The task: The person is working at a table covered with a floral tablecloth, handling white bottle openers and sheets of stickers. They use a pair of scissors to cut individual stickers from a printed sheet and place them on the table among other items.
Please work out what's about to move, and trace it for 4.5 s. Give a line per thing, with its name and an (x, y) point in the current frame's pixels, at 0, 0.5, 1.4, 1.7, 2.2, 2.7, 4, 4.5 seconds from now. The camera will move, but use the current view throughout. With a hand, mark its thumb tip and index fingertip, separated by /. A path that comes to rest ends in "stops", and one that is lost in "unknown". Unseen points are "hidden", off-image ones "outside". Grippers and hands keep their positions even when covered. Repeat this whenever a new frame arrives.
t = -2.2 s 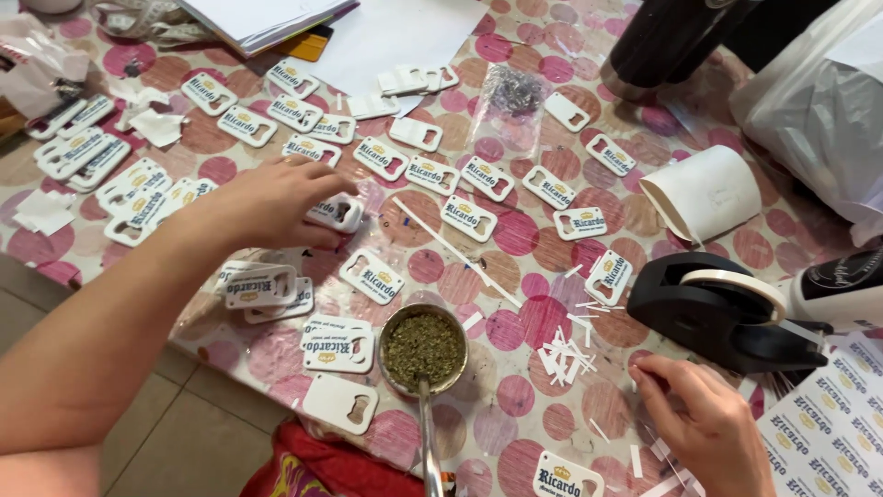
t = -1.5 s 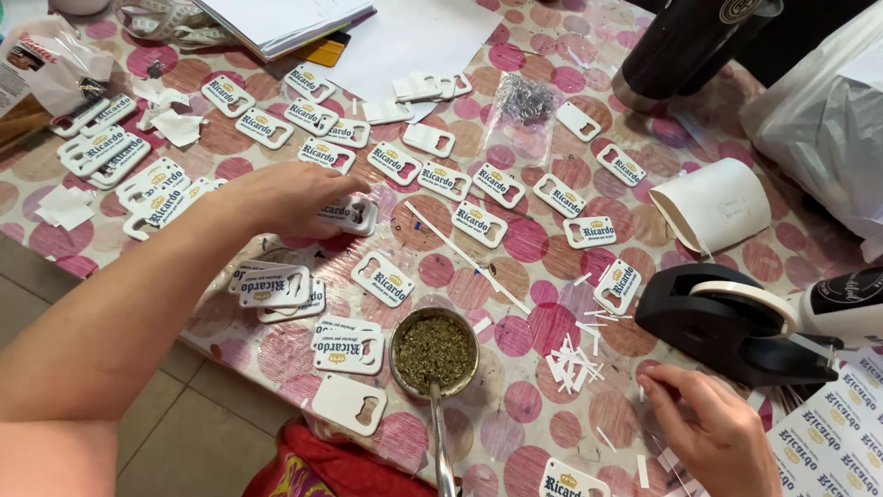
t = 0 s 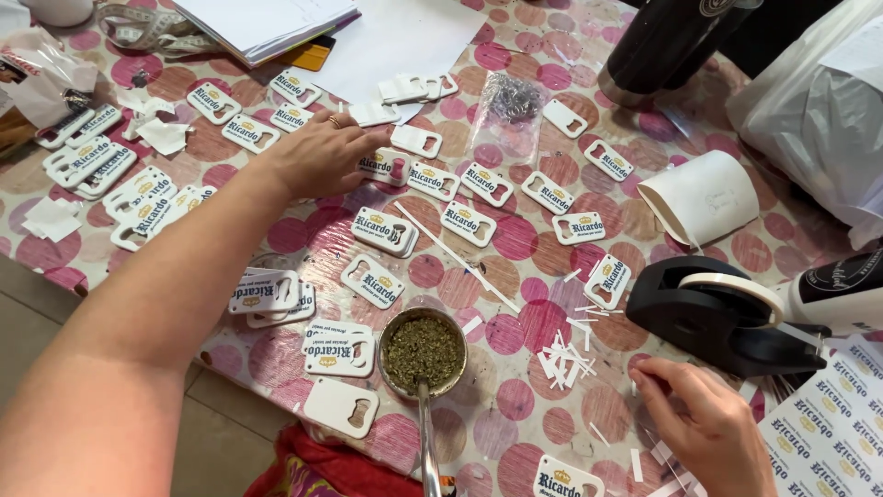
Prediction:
white Ricardo bottle opener: (371, 280) (371, 280) (371, 280) (371, 280) (319, 268) (348, 256) (280, 192) (271, 167)
left hand: (360, 181)/(388, 141) (381, 200)/(394, 148) (375, 250)/(411, 204) (350, 285)/(389, 240) (329, 287)/(329, 250) (324, 277)/(321, 239) (250, 191)/(270, 188) (237, 170)/(252, 162)

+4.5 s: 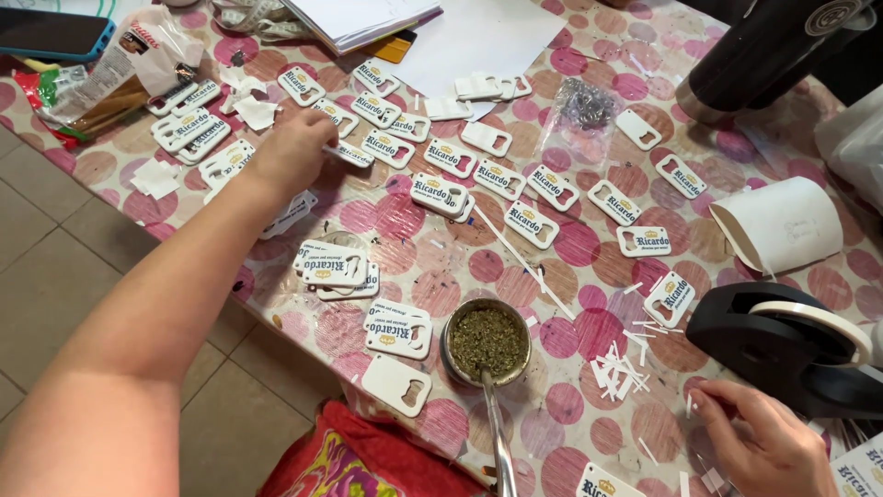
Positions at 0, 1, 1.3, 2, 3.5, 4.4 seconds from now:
pair of stacked white Ricardo bottle openers: (397, 330) (407, 240) (405, 235) (421, 240) (370, 239) (343, 224)
left hand: (318, 151)/(331, 145) (403, 252)/(399, 237) (400, 244)/(405, 221) (406, 233)/(409, 234) (385, 247)/(397, 218) (335, 208)/(341, 196)

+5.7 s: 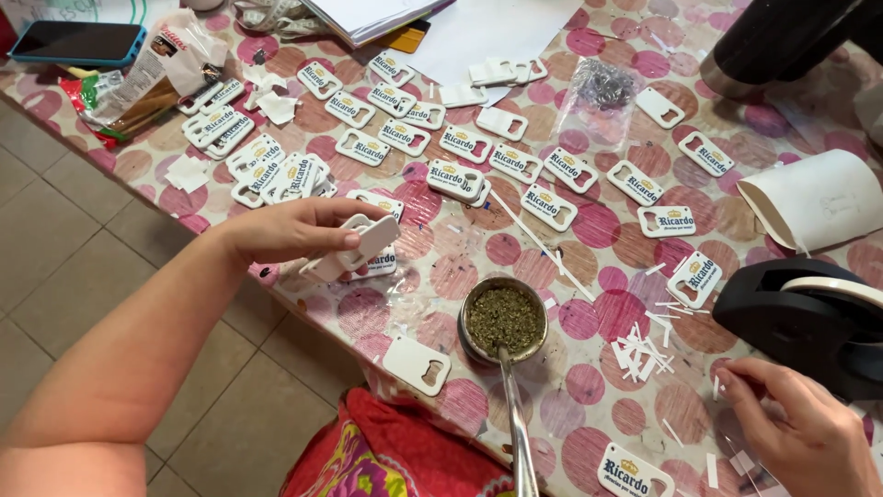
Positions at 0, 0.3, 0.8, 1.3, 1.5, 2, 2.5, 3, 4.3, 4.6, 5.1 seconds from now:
white Ricardo bottle opener: (367, 239) (365, 239) (369, 254) (362, 230) (358, 234) (346, 244) (346, 244) hidden hidden hidden hidden
white bottle opener with one blank side: (417, 364) (417, 364) (417, 364) (417, 364) (417, 364) (411, 346) (405, 330) (361, 248) hidden hidden (346, 212)
white Ricardo bottle opener: (635, 475) (635, 475) (635, 475) (635, 475) (635, 475) (635, 475) (635, 475) (635, 475) (635, 475) (635, 473) (637, 421)
left hand: (356, 241)/(387, 218) (367, 225)/(387, 223) (373, 279)/(393, 239) (356, 245)/(377, 223) (381, 291)/(407, 253) (372, 362)/(408, 352) (392, 318)/(404, 322) (370, 258)/(354, 240) (603, 485)/(604, 447) (620, 487)/(646, 444) (606, 415)/(620, 397)
right hand: (726, 378)/(730, 369) (727, 380)/(729, 368) (725, 379)/(727, 367) (724, 379)/(729, 366) (728, 376)/(729, 367) (723, 375)/(726, 367) (726, 372)/(733, 363) (727, 373)/(731, 366) (737, 362)/(739, 360) (725, 360)/(729, 355) (726, 363)/(732, 354)

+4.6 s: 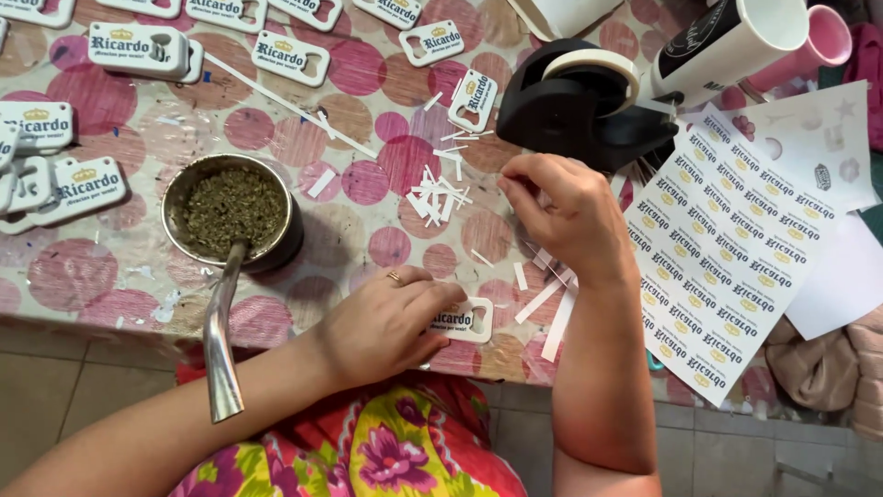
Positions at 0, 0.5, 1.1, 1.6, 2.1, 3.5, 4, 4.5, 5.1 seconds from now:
white Ricardo bottle opener: (458, 319) (441, 273) (458, 301) (474, 286) (445, 263) (450, 268) (392, 108) (213, 74) (217, 63)
left hand: (449, 338)/(461, 289) (408, 281)/(426, 256) (445, 340)/(443, 285) (444, 306)/(447, 280) (421, 260)/(423, 260) (205, 389)/(207, 369) (173, 5)/outside (172, 5)/(203, 20) outside/(217, 20)
right hand: (501, 181)/(502, 174) (503, 184)/(504, 172) (507, 184)/(508, 175) (504, 181)/(504, 169) (499, 189)/(489, 184) (459, 276)/(456, 263) (405, 133)/(406, 112) (303, 118)/(290, 71) (324, 53)/(310, 50)

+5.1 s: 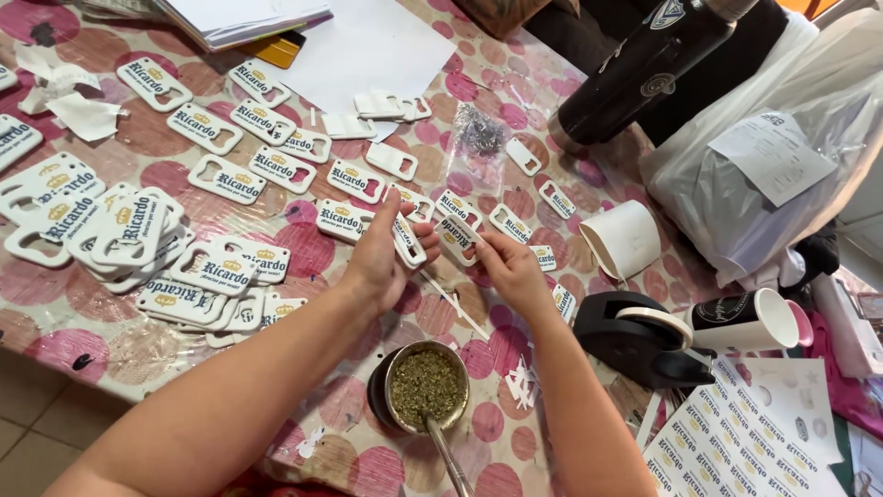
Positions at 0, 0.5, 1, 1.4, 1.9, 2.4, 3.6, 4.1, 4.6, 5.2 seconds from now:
white Ricardo bottle opener: (406, 240) (412, 247) (426, 260) (456, 263) (472, 285) hidden hidden (582, 264) stops
left hand: (388, 190)/(410, 209) (404, 200)/(412, 213) (417, 216)/(420, 225) (473, 244)/(487, 232) (488, 308)/(488, 276) (478, 281)/(482, 276) (455, 295)/(472, 269) (457, 290)/(471, 265) (455, 270)/(464, 252) (455, 268)/(466, 249)
right hand: (476, 249)/(464, 243) (459, 266)/(455, 246) (404, 278)/(422, 256) (440, 283)/(467, 225) (463, 306)/(482, 259) (476, 282)/(477, 264) (565, 276)/(572, 246) (565, 225)/(566, 209) (534, 215)/(535, 200) (539, 157)/(535, 152)

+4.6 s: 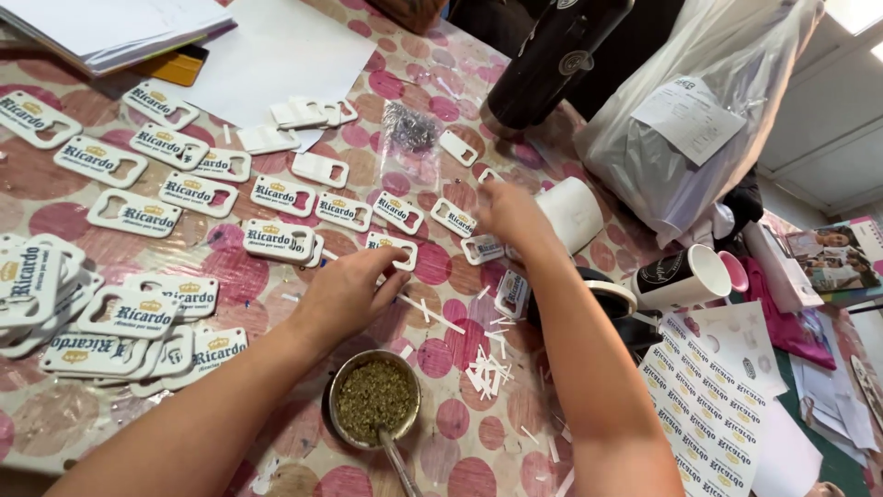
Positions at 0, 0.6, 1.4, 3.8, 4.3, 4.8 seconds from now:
blank white bottle opener: (458, 148) (472, 144) (519, 419) hidden (467, 443) (467, 443)
left hand: (403, 278)/(410, 259) (402, 277)/(412, 256) (405, 275)/(405, 268) (335, 96)/(327, 57) (398, 243)/(409, 214) unknown
right hand: (479, 210)/(478, 195) (478, 150)/(473, 145) (539, 418)/(526, 398) unknown

